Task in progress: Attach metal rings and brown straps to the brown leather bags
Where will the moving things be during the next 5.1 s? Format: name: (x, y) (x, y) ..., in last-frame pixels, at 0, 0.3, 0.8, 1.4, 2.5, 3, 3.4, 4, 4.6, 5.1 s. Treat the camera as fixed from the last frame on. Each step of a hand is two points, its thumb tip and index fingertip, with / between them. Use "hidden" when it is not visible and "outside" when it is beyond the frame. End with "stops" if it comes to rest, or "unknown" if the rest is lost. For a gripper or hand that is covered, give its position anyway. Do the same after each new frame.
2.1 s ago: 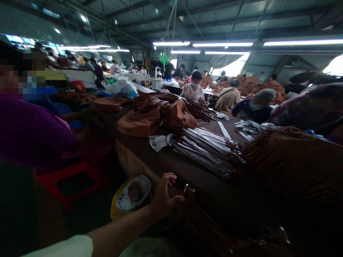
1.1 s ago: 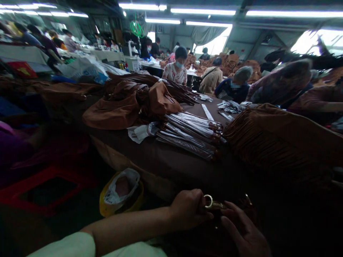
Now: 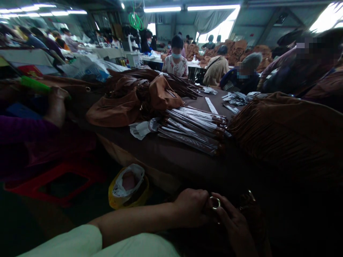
brown leather bag with metal rings: (210, 234) (207, 237) (205, 236) (206, 236) (204, 203) (192, 185) (187, 190) (187, 190) (195, 201) (201, 211)
plastic-wrapped brown strap: hidden hidden hidden hidden (183, 143) (177, 141) (181, 145) (185, 148) (208, 160) (211, 178)
left hand: (217, 222)/(207, 206) (216, 224)/(207, 209) (211, 221)/(206, 210) (215, 228)/(206, 212) (208, 208)/(203, 200) (188, 184)/(188, 177) (162, 138)/(164, 137) (178, 143)/(182, 149) (191, 172)/(191, 161) (200, 186)/(203, 175)
right hand: (217, 206)/(212, 197) (216, 202)/(208, 197) (210, 205)/(208, 198) (212, 206)/(207, 197) (195, 152)/(195, 153) (185, 144)/(186, 144) (196, 155)/(197, 155) (193, 151)/(193, 147) (198, 162)/(203, 168) unknown

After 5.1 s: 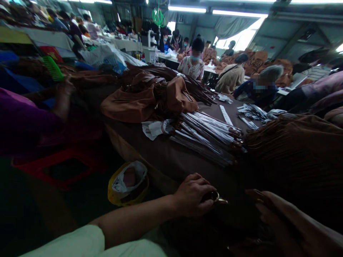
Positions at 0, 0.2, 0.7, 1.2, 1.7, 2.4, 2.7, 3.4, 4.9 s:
brown leather bag with metal rings: (209, 230) (212, 237) (207, 240) (206, 242) (206, 242) (207, 247) (207, 249) outside outside
plastic-wrapped brown strap: (231, 200) (231, 209) (232, 231) (228, 222) (227, 223) (231, 230) (231, 235) (234, 243) (225, 252)
left hand: (214, 205)/(219, 192) (219, 212)/(220, 200) (215, 207)/(215, 202) (218, 210)/(216, 205) (214, 210)/(219, 203) (223, 231)/(221, 210) (222, 241)/(222, 218) (222, 238)/(214, 227) (218, 254)/(208, 242)

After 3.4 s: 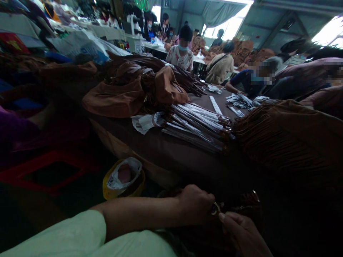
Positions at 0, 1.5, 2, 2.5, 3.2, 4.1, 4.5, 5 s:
brown leather bag with metal rings: (206, 236) (205, 245) (204, 251) (205, 256) (204, 244) (213, 252) (206, 247) (209, 242)
plastic-wrapped brown strap: (224, 218) (217, 227) hidden hidden (226, 230) (270, 254) (228, 235) (235, 234)
left hand: (214, 215)/(207, 207) (211, 229)/(202, 221) (211, 243)/(205, 228) (210, 251)/(205, 238) (216, 239)/(218, 225) (208, 240)/(202, 237) (212, 241)/(214, 231) (227, 211)/(220, 214)
right hand: (218, 213)/(225, 231) (214, 218)/(217, 233) (219, 232)/(225, 248) unknown

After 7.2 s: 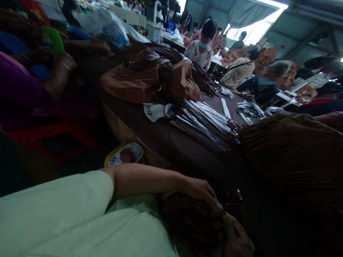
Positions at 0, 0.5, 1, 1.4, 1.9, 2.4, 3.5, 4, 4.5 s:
brown leather bag with metal rings: (198, 223) (197, 228) (200, 231) (198, 235) (197, 230) (196, 226) (197, 235) (197, 227) (196, 227)
plastic-wrapped brown strap: hidden hidden (216, 222) (234, 252) outside (226, 250) (226, 256) (220, 251) (223, 250)
left hand: (220, 211)/(214, 210) (212, 231)/(208, 218) (209, 226)/(204, 216) (208, 229)/(207, 224) (212, 216)/(207, 213) (218, 212)/(211, 220) (209, 227)/(203, 222) (214, 224)/(209, 215) (215, 206)/(211, 206)
right hand: (226, 214)/(218, 215) (219, 222)/(218, 230) (214, 215)/(211, 222) (218, 225)/(212, 222) (217, 219)/(214, 225) (224, 221)/(216, 218) (218, 222)/(211, 228) (221, 215)/(214, 224) (218, 211)/(216, 220)

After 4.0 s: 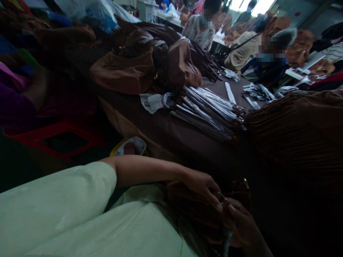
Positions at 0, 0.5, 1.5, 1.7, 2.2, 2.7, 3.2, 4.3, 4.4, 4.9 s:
brown leather bag with metal rings: (204, 218) (203, 217) (204, 212) (207, 210) (205, 210) (208, 217) (206, 216) (208, 211) (212, 215) (218, 205)
plastic-wrapped brown strap: (228, 239) (231, 237) (234, 236) (225, 233) (216, 232) (229, 210) (228, 210) (233, 201) (242, 200) (253, 169)
left hand: (222, 215)/(215, 206) (221, 196)/(217, 195) (225, 201)/(218, 192) (230, 193)/(222, 185) (232, 180)/(220, 184) (231, 197)/(216, 194) (227, 192)/(214, 190) (216, 181)/(211, 177) (228, 179)/(228, 171) (239, 163)/(218, 157)
right hand: (228, 205)/(220, 213) (224, 200)/(223, 208) (231, 197)/(232, 210) (233, 191)/(226, 195) (225, 191)/(217, 197) (226, 209)/(224, 215) (226, 198)/(224, 210) (247, 230)/(239, 209) (265, 233)/(250, 207) (277, 190)/(279, 180)

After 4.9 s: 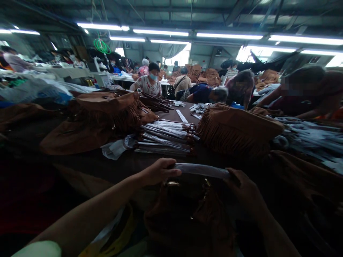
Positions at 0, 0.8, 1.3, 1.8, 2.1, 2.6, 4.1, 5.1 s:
brown leather bag with metal rings: (188, 220) (185, 216) (185, 217) (185, 220) (185, 221) (186, 227) (183, 222) (183, 220)
plastic-wrapped brown strap: (201, 170) (156, 160) (157, 170) (157, 172) (161, 172) (163, 174) (157, 171) (154, 169)
left hand: (181, 172)/(172, 174) (210, 172)/(198, 172) (211, 191)/(204, 188) (209, 192)/(201, 189) (208, 193)/(201, 191) (207, 197)/(199, 193) (210, 196)/(202, 193) (209, 191)/(197, 190)
right hand: (226, 178)/(225, 169) (209, 183)/(209, 176) (206, 192)/(211, 182) (205, 196)/(205, 190) (205, 200)/(206, 192) (206, 203)/(208, 192) (208, 201)/(205, 190) (203, 200)/(202, 193)

